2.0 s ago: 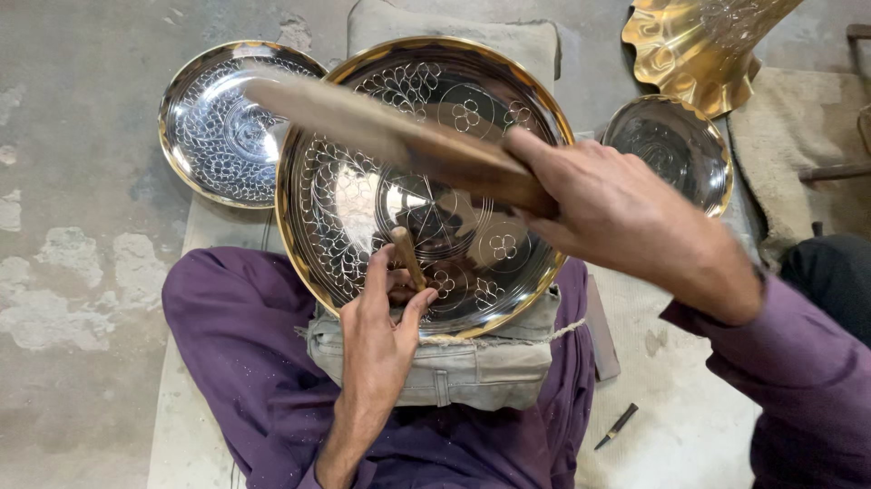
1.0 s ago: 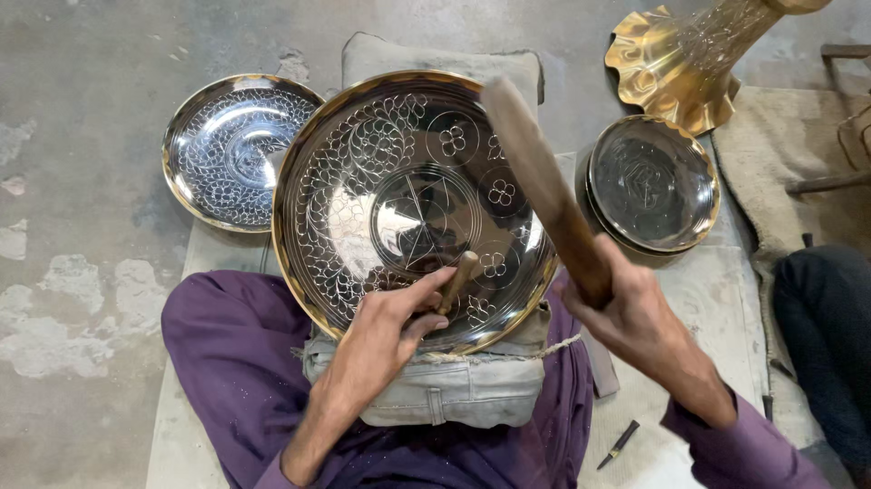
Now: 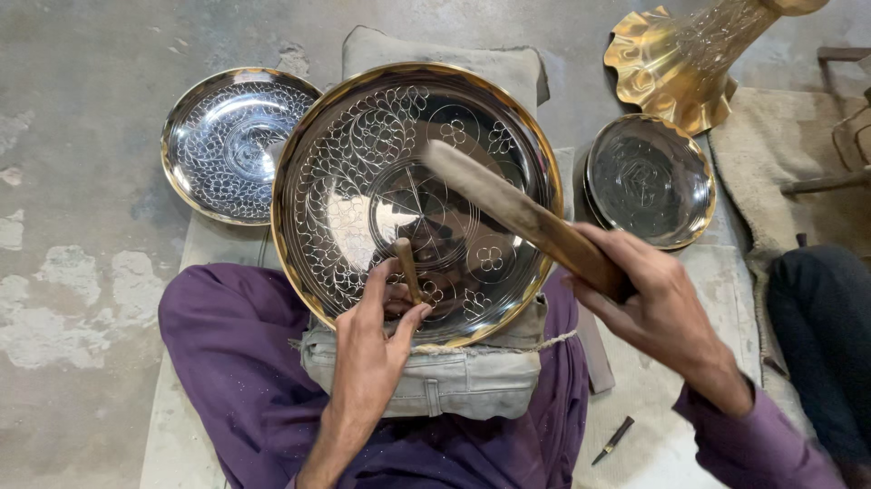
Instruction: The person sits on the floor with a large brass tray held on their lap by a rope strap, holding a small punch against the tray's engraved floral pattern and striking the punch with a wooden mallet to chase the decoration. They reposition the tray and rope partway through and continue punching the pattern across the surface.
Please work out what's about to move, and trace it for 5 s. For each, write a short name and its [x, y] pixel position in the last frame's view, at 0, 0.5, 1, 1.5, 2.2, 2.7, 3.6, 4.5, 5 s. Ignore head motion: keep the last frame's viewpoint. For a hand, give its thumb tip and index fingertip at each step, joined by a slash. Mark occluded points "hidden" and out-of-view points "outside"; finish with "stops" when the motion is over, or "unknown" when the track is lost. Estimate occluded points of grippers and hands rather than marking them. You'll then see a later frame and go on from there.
wooden mallet stick: [538, 227] [456, 186] [504, 212] [450, 190] [518, 196] [506, 204] [620, 273] [609, 295] [506, 189]
small chasing punch: [410, 272] [400, 280] [393, 284] [388, 290] [397, 280] [427, 273] [460, 280] [419, 267] [406, 276]
left hand: [424, 308]/[404, 262] [423, 312]/[392, 262] [420, 306]/[382, 273] [419, 309]/[383, 288] [423, 306]/[388, 271] [436, 312]/[420, 262] [447, 318]/[457, 265] [430, 310]/[410, 254] [427, 309]/[404, 264]
right hand: [567, 290]/[574, 224] [556, 212]/[500, 149] [547, 219]/[485, 178] [539, 217]/[467, 145] [538, 184]/[486, 161] [574, 233]/[540, 175] [620, 318]/[642, 258] [604, 344]/[628, 280] [572, 230]/[555, 167]

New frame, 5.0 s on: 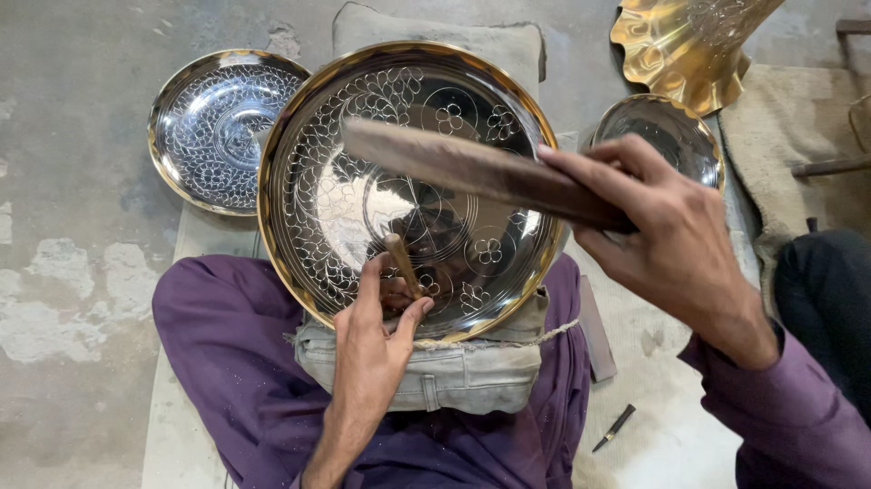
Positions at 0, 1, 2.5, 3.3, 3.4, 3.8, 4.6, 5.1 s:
wooden mallet stick: [506, 177] [541, 193] [588, 301] [596, 357] [649, 377] [592, 374] [649, 385] [608, 319]
small chasing punch: [404, 266] [398, 275] [491, 297] [499, 320] [502, 325] [499, 342] [466, 282] [487, 293]
left hand: [426, 300]/[401, 254] [428, 301]/[389, 264] [460, 328]/[494, 278] [458, 328]/[506, 305] [457, 325]/[511, 305] [448, 324]/[500, 319] [446, 312]/[468, 265] [458, 324]/[491, 277]
right hand: [574, 218]/[557, 152] [551, 192]/[497, 161] [624, 342]/[630, 294] [589, 384]/[619, 345] [600, 374]/[630, 367] [597, 398]/[618, 374] [591, 394]/[615, 373] [572, 384]/[584, 367]

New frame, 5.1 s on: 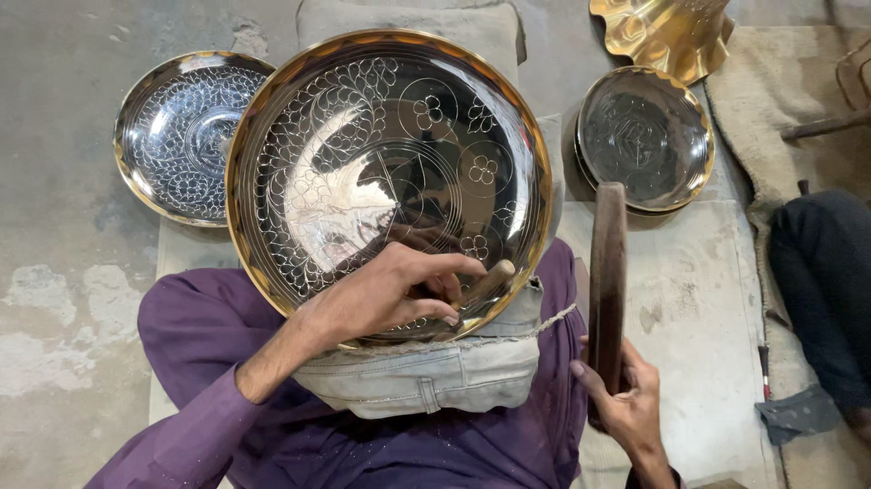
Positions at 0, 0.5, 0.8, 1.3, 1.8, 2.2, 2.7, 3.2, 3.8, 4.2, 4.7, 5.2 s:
wooden mallet stick: [607, 299] [605, 314] [593, 329] [595, 343] [643, 371] [656, 365] [613, 348] [564, 321] [549, 200] [539, 191] [556, 211] [575, 264]
small chasing punch: [483, 285] [491, 300] [500, 317] [501, 312] [502, 332] [502, 325] [493, 310] [479, 298] [397, 260] [396, 267] [426, 264] [467, 284]
left hand: [456, 319]/[486, 269] [457, 319]/[498, 278] [460, 330]/[503, 302] [459, 325]/[504, 295] [458, 327]/[505, 312] [444, 311]/[505, 300] [443, 316]/[492, 290] [434, 320]/[480, 287] [420, 294]/[392, 252] [420, 296]/[384, 258] [434, 306]/[414, 250] [449, 321]/[466, 265]
right hand: [576, 367]/[586, 349] [587, 352]/[614, 327] [618, 357]/[629, 335] [599, 374]/[616, 346] [592, 369]/[610, 352] [595, 365]/[616, 354] [583, 361]/[593, 343] [589, 357]/[588, 330] [588, 269]/[587, 198] [572, 196]/[508, 169] [594, 233]/[538, 182] [625, 302]/[611, 248]

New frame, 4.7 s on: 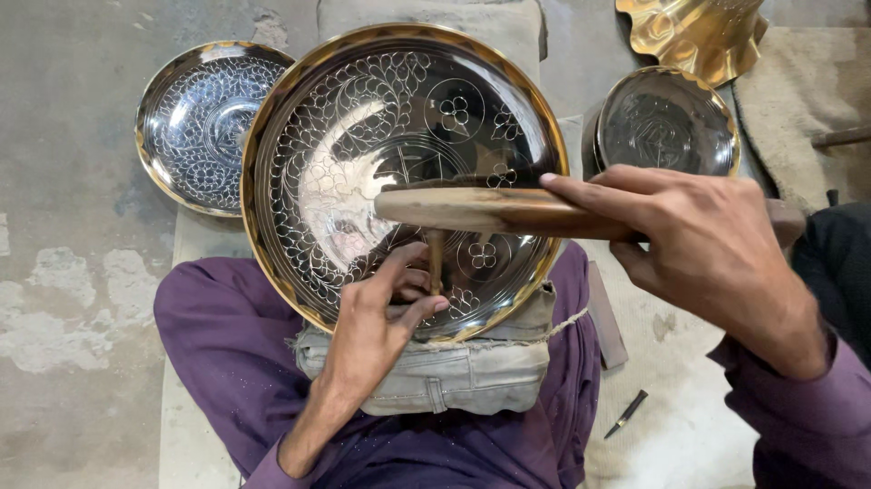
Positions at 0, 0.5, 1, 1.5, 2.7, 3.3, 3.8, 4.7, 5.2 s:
wooden mallet stick: [572, 215] [587, 269] [595, 330] [652, 334] [578, 307] [603, 287] [526, 212] [576, 196] [583, 236]
small chasing punch: [437, 262] [477, 285] [481, 285] [483, 273] [498, 290] [461, 258] [402, 261] [430, 250] [475, 263]
left hand: [443, 304]/[425, 247] [458, 320]/[477, 265] [446, 311]/[481, 268] [458, 304]/[490, 251] [458, 307]/[501, 274] [444, 292]/[461, 246] [433, 284]/[401, 255] [441, 285]/[425, 239] [459, 299]/[474, 246]
right hand: [609, 238]/[554, 184] [638, 309]/[626, 254] [606, 363]/[623, 322] [564, 359]/[576, 352] [601, 338]/[613, 313] [605, 335]/[618, 294] [595, 264]/[576, 193] [605, 214]/[559, 173] [641, 277]/[627, 217]

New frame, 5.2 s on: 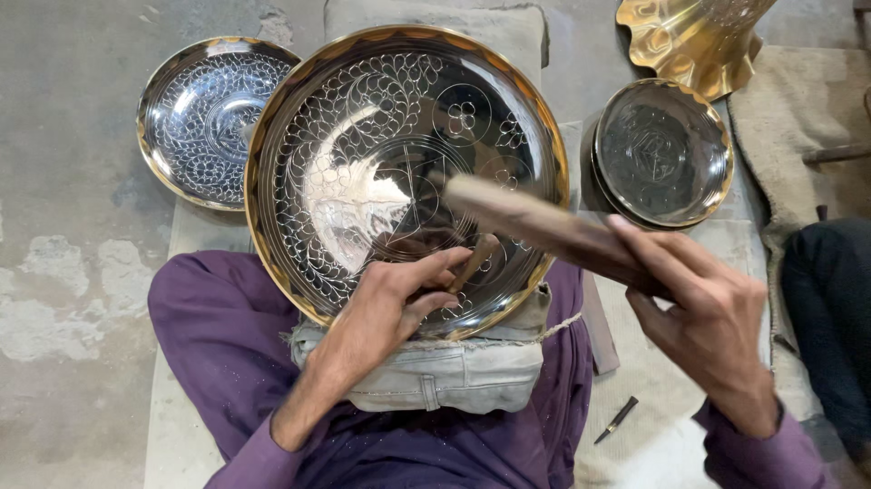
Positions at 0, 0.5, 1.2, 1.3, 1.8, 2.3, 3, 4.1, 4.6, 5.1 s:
wooden mallet stick: [578, 242] [592, 310] [589, 321] [649, 338] [604, 298] [546, 188] [539, 182] [516, 172] [530, 184] [646, 262]
small chasing punch: [471, 265] [497, 304] [492, 303] [493, 306] [418, 251] [401, 261] [400, 270] [405, 262] [440, 257] [486, 285]
left hand: [453, 299]/[470, 248] [456, 321]/[498, 287] [452, 322]/[497, 290] [450, 323]/[499, 292] [420, 285]/[420, 239] [425, 295]/[396, 248] [427, 300]/[390, 256] [431, 296]/[397, 250] [442, 302]/[435, 249] [453, 319]/[484, 271]
right hand: [633, 284]/[622, 224] [598, 344]/[621, 301] [597, 355]/[622, 317] [593, 354]/[616, 331] [600, 349]/[623, 287] [578, 265]/[585, 189] [546, 193]/[506, 153] [555, 190]/[504, 138] [600, 229]/[576, 165] [608, 313]/[635, 268]

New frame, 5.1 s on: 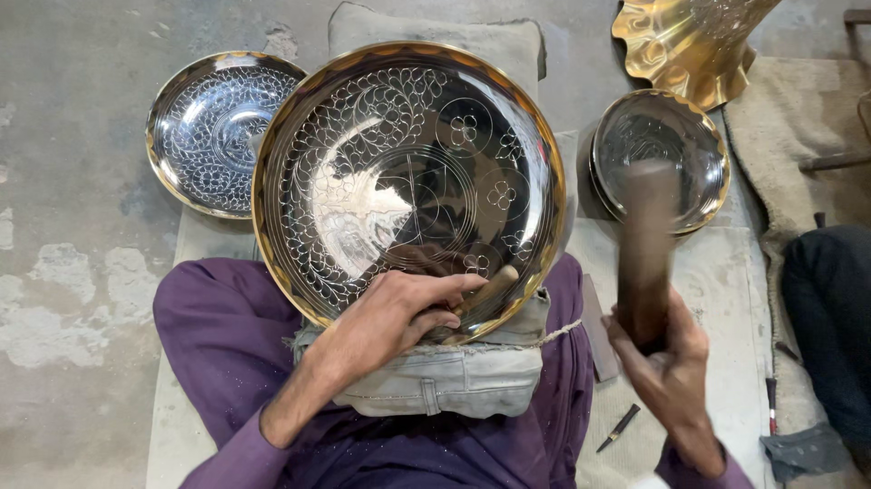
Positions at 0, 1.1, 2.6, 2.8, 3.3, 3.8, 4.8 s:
wooden mallet stick: [645, 269] [624, 320] [601, 309] [592, 294] [576, 298] [598, 364] [668, 258]
small chasing punch: [486, 292] [501, 305] [471, 272] [474, 273] [479, 289] [492, 318] [464, 263]
left hand: [454, 326]/[484, 278] [457, 317]/[504, 294] [454, 311]/[472, 258] [452, 311]/[471, 256] [456, 318]/[488, 267] [455, 327]/[499, 303] [444, 300]/[460, 250]
right hand: [608, 320]/[634, 275] [563, 366]/[577, 357] [589, 359]/[619, 308] [599, 346]/[620, 291] [616, 346]/[612, 289] [591, 389]/[620, 358] [604, 311]/[629, 277]

